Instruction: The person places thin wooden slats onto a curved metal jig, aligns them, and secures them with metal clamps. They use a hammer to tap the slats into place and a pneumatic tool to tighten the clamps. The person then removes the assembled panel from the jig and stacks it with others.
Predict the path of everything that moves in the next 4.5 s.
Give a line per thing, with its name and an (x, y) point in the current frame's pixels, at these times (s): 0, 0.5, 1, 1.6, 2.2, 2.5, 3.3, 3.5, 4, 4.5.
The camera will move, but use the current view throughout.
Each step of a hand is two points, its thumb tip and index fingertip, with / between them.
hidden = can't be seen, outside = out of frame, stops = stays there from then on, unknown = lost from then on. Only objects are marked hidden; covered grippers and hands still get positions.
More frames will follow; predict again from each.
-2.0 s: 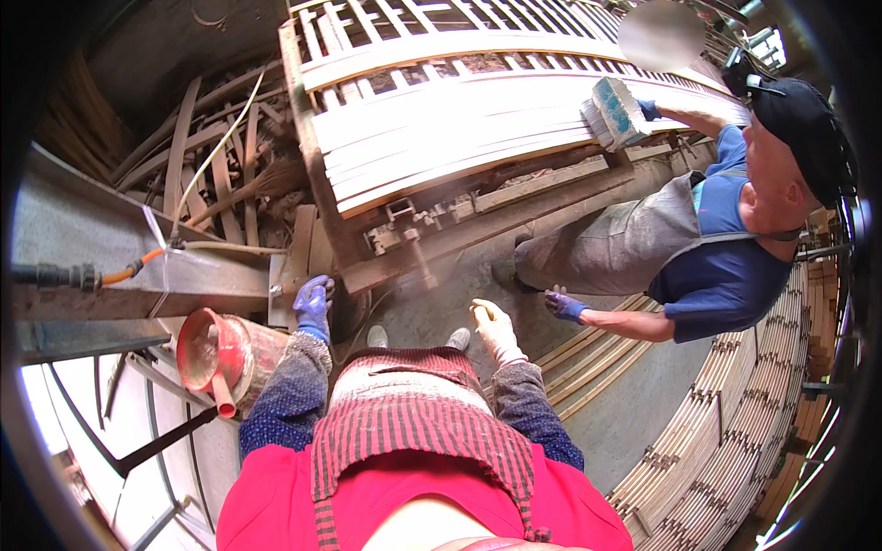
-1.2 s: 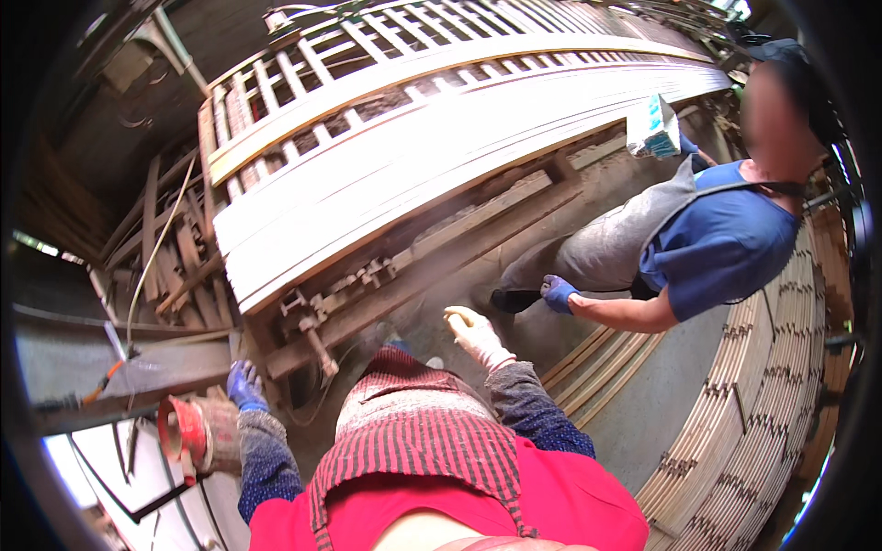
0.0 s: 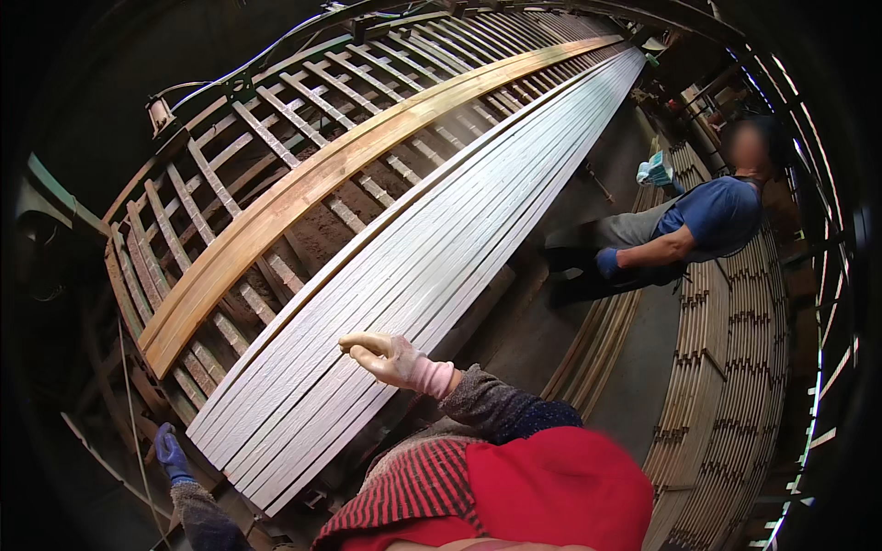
long wooden slat: (400, 204) (348, 235) (344, 224) (389, 180) (398, 175) (397, 181) (350, 178) (308, 151) (296, 138) (277, 133)
left hand: (166, 433)/(165, 423) (194, 426)/(205, 436) (180, 419)/(190, 425) (152, 429)/(171, 444) (156, 449)/(154, 438) (144, 453)/(143, 443) (133, 420)/(137, 408) (108, 384)/(109, 370) (125, 355)/(122, 347) (188, 423)/(198, 422)
right hand: (355, 353)/(342, 344) (316, 346)/(304, 336) (336, 311)/(324, 300) (427, 156)/(409, 151) (407, 153)/(380, 148) (385, 166)/(374, 162) (403, 148)/(389, 159) (407, 192)/(397, 192) (416, 212)/(404, 208) (427, 210)/(410, 204)

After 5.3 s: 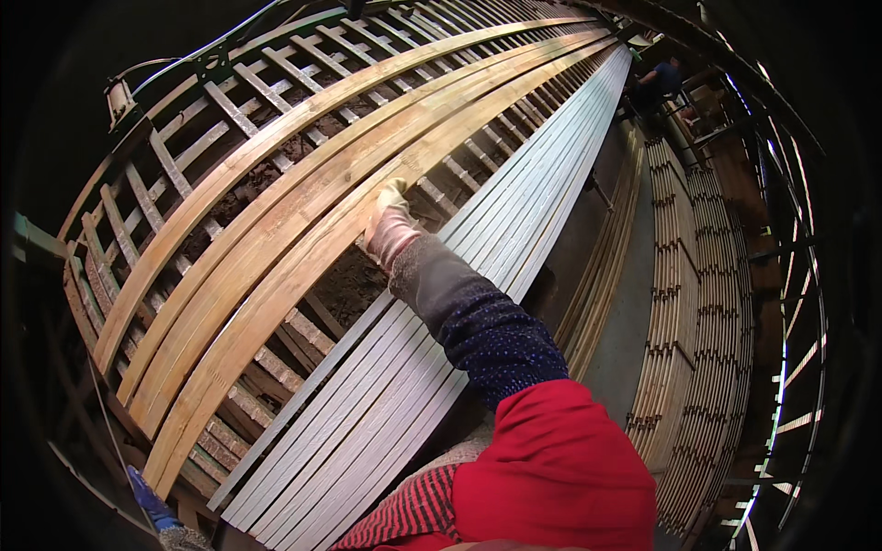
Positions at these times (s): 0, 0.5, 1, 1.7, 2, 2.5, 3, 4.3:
long wooden slat: (351, 214) (337, 218) (337, 218) (337, 218) (337, 218) (337, 218) (337, 218) (275, 210)
long wooden slat: (393, 296) (394, 284) (383, 232) (371, 235) (371, 235) (371, 235) (271, 338) (292, 223)
long wooden slat: hidden hidden hidden (419, 246) (396, 241) (365, 311) (265, 383) (319, 230)
long wooden slat: (310, 165) (310, 165) (310, 165) (310, 165) (310, 165) (310, 165) (310, 165) (218, 182)
long wooden slat: (327, 185) (327, 185) (327, 185) (327, 185) (327, 185) (327, 185) (327, 185) (262, 183)
left hand: (131, 470)/(130, 458) (191, 493)/(206, 485) (167, 483)/(171, 483) (196, 505)/(199, 490) (200, 490)/(194, 483) (196, 495)/(208, 491) (186, 473)/(188, 468) (158, 441)/(147, 439)
right hand: (406, 205)/(388, 189) (369, 203)/(366, 209) (433, 211)/(406, 212) (363, 253)/(345, 250) (381, 248)/(358, 250) (370, 284)/(341, 248) (365, 289)/(313, 282) (297, 263)/(259, 244)

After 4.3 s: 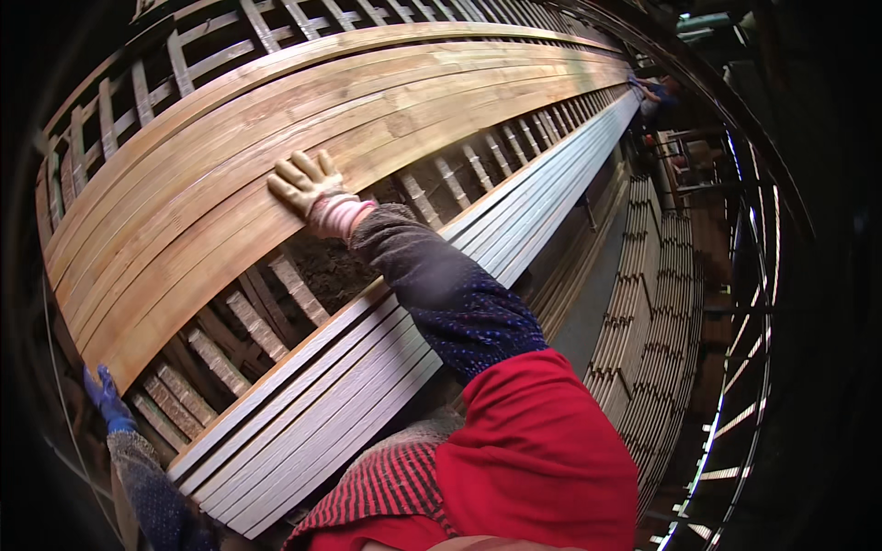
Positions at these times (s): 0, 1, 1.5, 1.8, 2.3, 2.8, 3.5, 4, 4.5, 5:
long wooden slat: (324, 165) (278, 138) hidden hidden hidden hidden hidden hidden hidden hidden
long wooden slat: (338, 183) (296, 154) (148, 302) (148, 302) (148, 302) hidden hidden hidden hidden hidden
long wooden slat: (379, 293) (379, 293) (304, 336) (269, 279) (236, 260) (181, 300) (181, 300) hidden hidden hidden
long wooden slat: hidden hidden (292, 391) (292, 391) (292, 391) (231, 349) (244, 275) (220, 291) (220, 291) hidden
long wooden slat: hidden hidden hidden hidden hidden (287, 408) (287, 408) (244, 382) (251, 307) (253, 307)
long wooden slat: hidden hidden hidden hidden hidden hidden hidden (295, 403) (286, 380) (289, 335)
left hand: (99, 367)/(88, 362) (74, 355)/(70, 344) (163, 459)/(166, 447) (130, 395)/(119, 388) (169, 470)/(161, 451) (111, 416)/(113, 399) (172, 481)/(165, 465) (152, 430)/(141, 412) (160, 455)/(158, 439) (137, 421)/(134, 410)
right hand: (302, 210)/(270, 179) (270, 176)/(246, 144) (312, 206)/(300, 164) (315, 294)/(278, 258) (287, 254)/(264, 196) (263, 245)/(229, 191) (285, 267)/(253, 222) (292, 346)/(241, 313) (291, 304)/(247, 278) (337, 316)/(310, 275)

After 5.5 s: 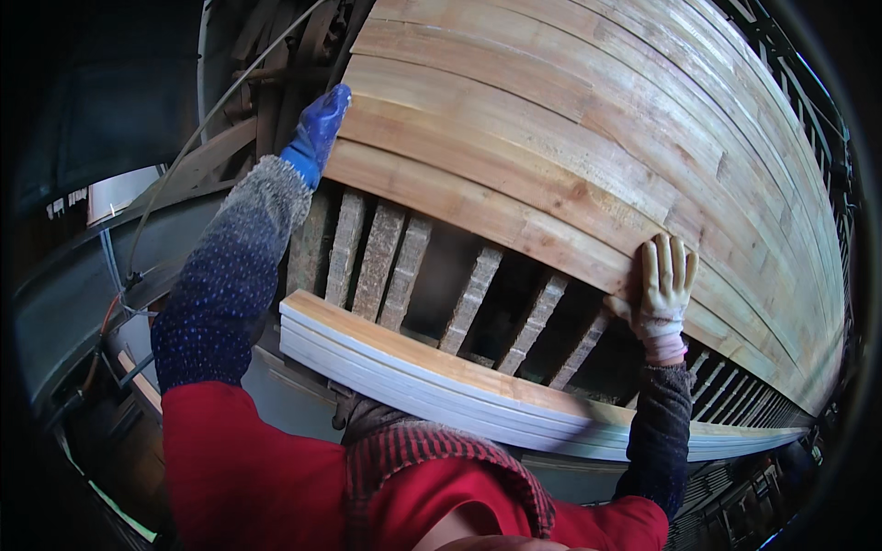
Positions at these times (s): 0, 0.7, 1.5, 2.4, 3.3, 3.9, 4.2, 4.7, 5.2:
long wooden slat: (572, 251) (574, 233) hidden hidden hidden hidden hidden hidden hidden
long wooden slat: (517, 390) (531, 315) (529, 256) (529, 256) hidden hidden hidden hidden hidden
long wooden slat: hidden (499, 375) (515, 285) (602, 301) (602, 301) hidden hidden hidden hidden
long wooden slat: hidden hidden (471, 404) (556, 390) (535, 396) (509, 376) (504, 386) (509, 356) (433, 417)
left hand: (346, 92)/(352, 93) (301, 258)/(314, 239) (274, 295)/(288, 276) (297, 272)/(301, 253) (309, 294)/(305, 279) (328, 285)/(318, 268) (329, 319)/(327, 314) (373, 375)/(371, 376) (378, 388)/(377, 389)
right hand: (607, 295)/(648, 243) (560, 339)/(565, 305) (528, 336)/(533, 300) (609, 402)/(600, 378) (595, 399)/(578, 401) (594, 396)/(580, 390) (550, 392)/(584, 382) (564, 370)/(595, 351) (449, 360)/(463, 328)

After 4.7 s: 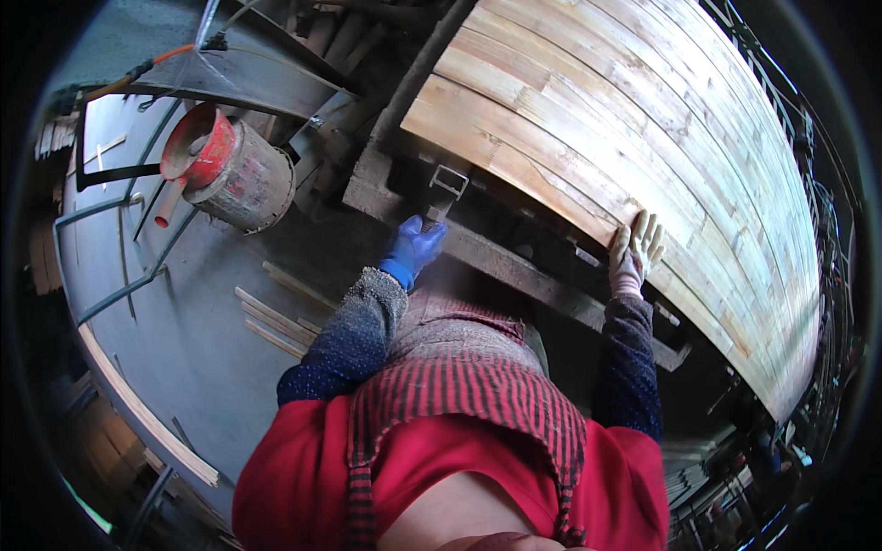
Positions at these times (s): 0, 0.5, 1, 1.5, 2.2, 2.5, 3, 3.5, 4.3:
long wooden slat: (579, 207) (553, 205) (553, 205) (553, 205) (553, 205) (553, 205) (553, 205) (553, 205) hidden
metal screw clamp: (440, 200) (433, 218) (428, 217) (432, 215) (430, 219) (430, 219) (430, 219) (431, 206) hidden
left hand: (438, 229)/(434, 233) (437, 251)/(432, 257) (428, 254)/(426, 259) (434, 260)/(426, 255) (377, 150)/(364, 150) (366, 163)/(355, 160) (354, 126)/(355, 123) (403, 198)/(410, 207) (636, 379)/(636, 373)
right hand: (620, 230)/(642, 213) (546, 179)/(564, 143) (448, 93)/(448, 61) (451, 39)/(447, 25) outside outside (670, 243)/(684, 228) (631, 403)/(635, 394) (700, 393)/(700, 389)

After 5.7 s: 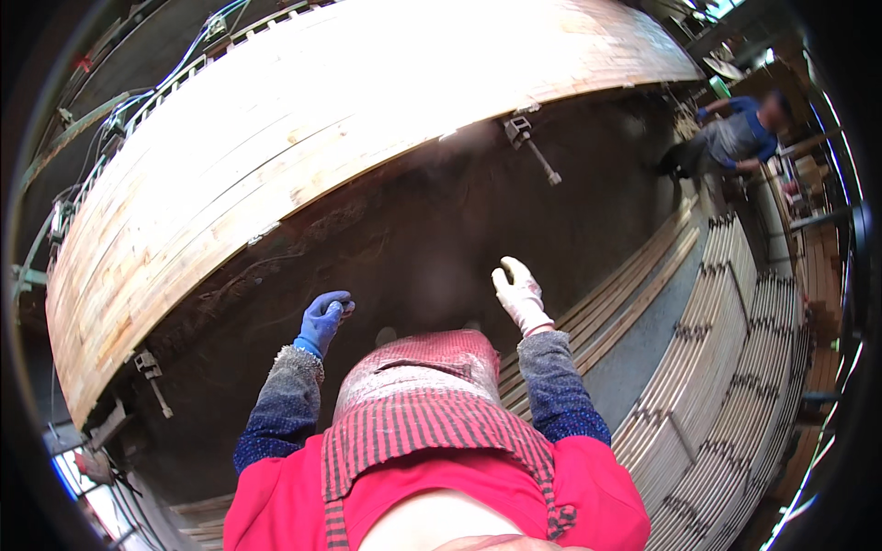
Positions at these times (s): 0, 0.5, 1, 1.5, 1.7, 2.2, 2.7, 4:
left hand: (336, 305)/(342, 298) (411, 342)/(411, 335) (432, 386)/(429, 380) (430, 419)/(433, 417) (442, 373)/(438, 368) (453, 443)/(448, 441) (362, 497)/(359, 497) outside
right hand: (500, 269)/(508, 257) (525, 168)/(528, 176) (525, 171)/(528, 178) (523, 180)/(527, 184) (526, 175)/(528, 182) (526, 174)/(529, 160) (358, 351)/(361, 348) (163, 448)/(162, 441)

